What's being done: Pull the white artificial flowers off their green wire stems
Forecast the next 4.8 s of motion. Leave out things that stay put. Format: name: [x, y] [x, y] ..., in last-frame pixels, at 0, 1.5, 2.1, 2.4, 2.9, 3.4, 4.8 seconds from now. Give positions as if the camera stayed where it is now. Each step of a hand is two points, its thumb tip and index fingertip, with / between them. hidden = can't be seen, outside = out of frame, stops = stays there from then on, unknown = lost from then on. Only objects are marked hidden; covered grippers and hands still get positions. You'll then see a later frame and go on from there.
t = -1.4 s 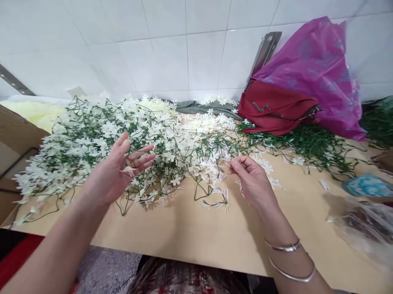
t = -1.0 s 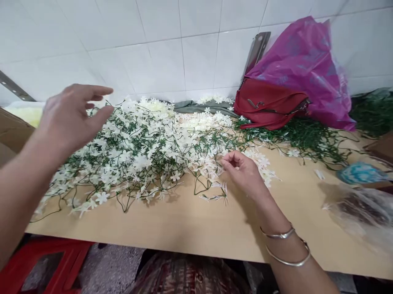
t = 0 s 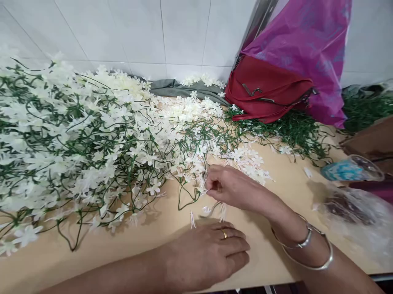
forked green wire stem: [185, 194] [206, 179] [211, 190] [211, 198] [209, 188] stops
small white artificial flower: hidden hidden hidden hidden hidden [222, 147] [213, 159]
left hand: [240, 261]/[248, 265] [201, 178]/[207, 167] [198, 186]/[211, 176] [200, 188]/[214, 178] [209, 151]/[217, 148] [219, 142]/[218, 146] [213, 156]/[219, 154]
right hand: [213, 188]/[213, 192] [210, 167]/[212, 167] [225, 152]/[227, 156] [224, 150]/[223, 149] [239, 141]/[240, 143] [239, 141]/[237, 143] [219, 159]/[220, 164]

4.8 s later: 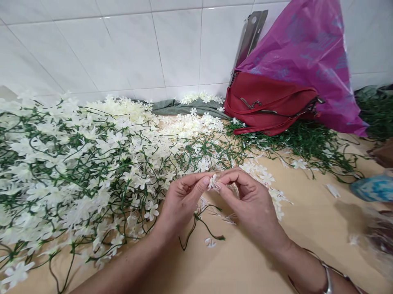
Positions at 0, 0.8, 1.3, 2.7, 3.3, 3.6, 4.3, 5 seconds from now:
forked green wire stem: [197, 218] [197, 218] [197, 218] [220, 238] [176, 231] [172, 226] [193, 218] [194, 228]
small white artificial flower: [212, 182] [215, 184] [215, 183] [226, 173] [224, 181] outside [221, 184] [209, 198]
small white plastic flower piece: [211, 243] [211, 243] [211, 243] [211, 243] [211, 243] outside hidden hidden
left hand: [212, 179]/[219, 176] [216, 186]/[223, 176] [217, 182]/[227, 173] [211, 229]/[219, 248] [181, 182]/[189, 176] [175, 183]/[174, 184] [196, 189]/[198, 190] [200, 195]/[200, 200]
right hand: [219, 182]/[221, 189] [222, 184]/[222, 190] [221, 184]/[220, 190] [228, 174]/[229, 174] [222, 181]/[224, 183] outside [217, 184]/[220, 184] [205, 196]/[209, 198]

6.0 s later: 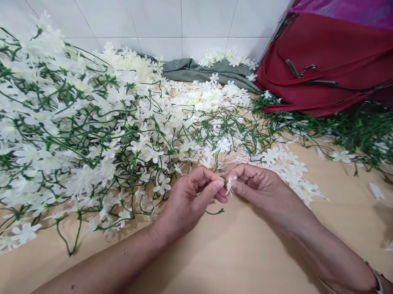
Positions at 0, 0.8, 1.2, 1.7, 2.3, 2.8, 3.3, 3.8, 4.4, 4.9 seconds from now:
forked green wire stem: [210, 212] [219, 231] [222, 235] [215, 212] stops
small white artificial flower: [230, 184] [240, 198] [246, 213] stops
small white artificial flower: hidden hidden hidden hidden hidden [228, 146] [229, 145] [250, 143] [257, 153] [257, 153]
left hand: [223, 182]/[221, 189] [232, 200]/[230, 206] [236, 205]/[243, 208] [213, 179]/[221, 174] [215, 175]/[219, 174] [218, 180]/[228, 175] [224, 152]/[227, 146] [241, 143]/[243, 144] [257, 151]/[253, 150] [250, 150]/[254, 149]
right hand: [226, 180]/[229, 186] [256, 156]/[259, 159] [237, 163]/[232, 160] [246, 160]/[248, 165] [243, 162]/[242, 162] [275, 145]/[281, 140] [267, 150]/[269, 146] [261, 157]/[261, 156] [262, 158]/[272, 161] [259, 162]/[267, 163]

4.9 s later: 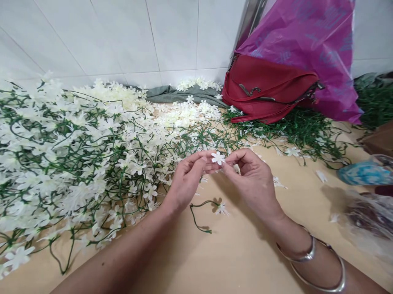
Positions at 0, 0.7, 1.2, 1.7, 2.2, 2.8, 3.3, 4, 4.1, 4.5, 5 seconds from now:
forked green wire stem: [192, 207] [192, 207] [192, 207] [205, 203] [198, 211] [200, 211] [196, 212] [197, 210] [198, 209] [200, 204] hidden
small white artificial flower: [222, 208] [222, 208] [222, 208] [222, 208] [214, 207] [213, 206] [213, 206] [211, 206] [212, 206] [212, 203] hidden
small white artificial flower: [218, 158] [219, 163] [227, 156] [225, 157] [204, 187] [199, 192] [194, 190] [195, 189] [195, 189] [194, 189] hidden
left hand: [213, 155]/[218, 154] [218, 164]/[222, 161] [215, 165]/[219, 156] [210, 233]/[209, 237] [194, 194]/[197, 192] [194, 194]/[197, 198] [192, 193]/[195, 200] [192, 190]/[192, 198] [192, 190]/[192, 198] [191, 190]/[191, 199] [173, 187]/[176, 187]
right hand: [223, 164]/[227, 164] [223, 163]/[228, 164] [226, 157]/[229, 159] [226, 157]/[229, 160] [202, 187]/[208, 189] [198, 191]/[204, 194] [195, 189]/[200, 194] [195, 190]/[201, 192] [195, 189]/[200, 192] [194, 189]/[199, 192] [202, 176]/[196, 171]

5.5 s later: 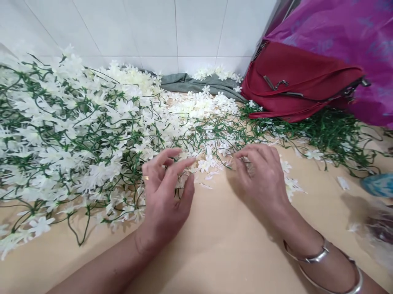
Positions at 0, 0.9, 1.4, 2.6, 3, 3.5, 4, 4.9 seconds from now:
small white artificial flower: hidden hidden hidden [211, 161] [215, 165] [217, 166] [227, 168] [245, 156]
left hand: [187, 174]/[195, 161] [212, 164]/[216, 163] [212, 168]/[214, 169] [208, 164]/[210, 154] [214, 165]/[209, 167] [214, 166]/[216, 167] [216, 174]/[225, 173] [212, 170]/[220, 164]
right hand: [239, 158]/[232, 159] [245, 157]/[242, 158] [239, 157]/[238, 158] [225, 170]/[226, 175] [228, 167]/[227, 162] [226, 172]/[230, 174] [224, 172]/[230, 163] [240, 156]/[244, 162]

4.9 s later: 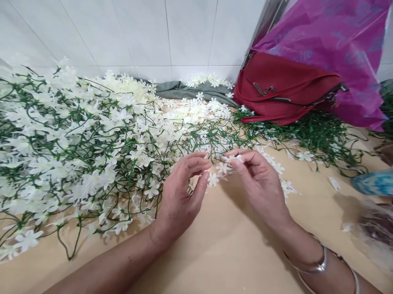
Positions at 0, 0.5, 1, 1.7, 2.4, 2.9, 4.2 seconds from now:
small white artificial flower: [236, 159] [247, 152] [248, 150] [246, 151] [246, 152] [216, 183] [206, 189]
thin green wire stem: hidden hidden hidden hidden [207, 173] [205, 180] [201, 186]
right hand: [232, 160]/[235, 166] [245, 149]/[253, 156] [251, 147]/[256, 149] [247, 148]/[252, 149] [246, 150]/[250, 150] [215, 180]/[216, 182] [205, 188]/[209, 191]

